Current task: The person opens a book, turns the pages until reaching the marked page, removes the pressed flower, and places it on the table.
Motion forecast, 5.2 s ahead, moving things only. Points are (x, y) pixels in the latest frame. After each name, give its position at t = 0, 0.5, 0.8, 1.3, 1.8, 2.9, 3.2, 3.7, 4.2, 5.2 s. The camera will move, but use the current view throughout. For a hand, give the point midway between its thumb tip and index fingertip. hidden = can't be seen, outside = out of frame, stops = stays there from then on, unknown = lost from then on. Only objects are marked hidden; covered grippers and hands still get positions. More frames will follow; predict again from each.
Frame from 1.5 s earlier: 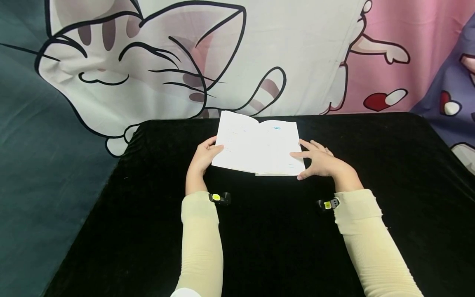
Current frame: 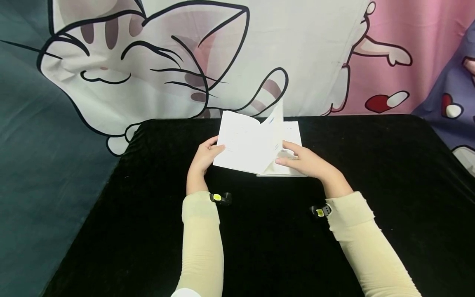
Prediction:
right hand: (278, 151) (259, 169) (258, 175) (275, 172) (297, 168) (274, 145) (256, 167) (254, 180) (283, 166) (299, 155)

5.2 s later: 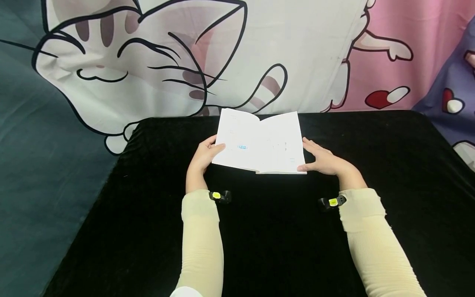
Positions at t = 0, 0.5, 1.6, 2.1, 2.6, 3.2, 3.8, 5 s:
right hand: (299, 153) (262, 163) (257, 173) (295, 161) (300, 160) (302, 154) (290, 150) unknown

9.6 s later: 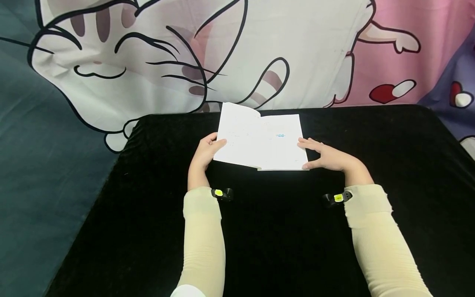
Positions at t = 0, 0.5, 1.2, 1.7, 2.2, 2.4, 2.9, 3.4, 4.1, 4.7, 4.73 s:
right hand: (300, 155) (302, 152) (277, 152) (257, 172) (257, 175) (257, 174) (293, 157) (301, 156) (303, 149) (269, 156) (267, 157)

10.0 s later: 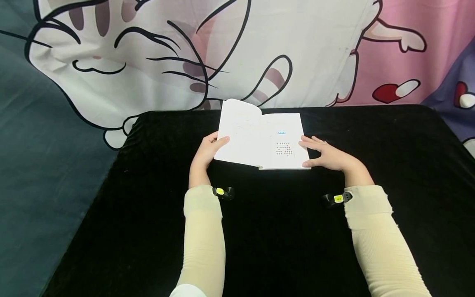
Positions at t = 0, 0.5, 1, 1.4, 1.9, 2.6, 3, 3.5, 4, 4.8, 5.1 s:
right hand: (302, 154) (302, 152) (300, 142) (271, 154) (257, 164) (255, 169) (281, 155) (303, 152) (303, 153) (278, 150) (259, 162)

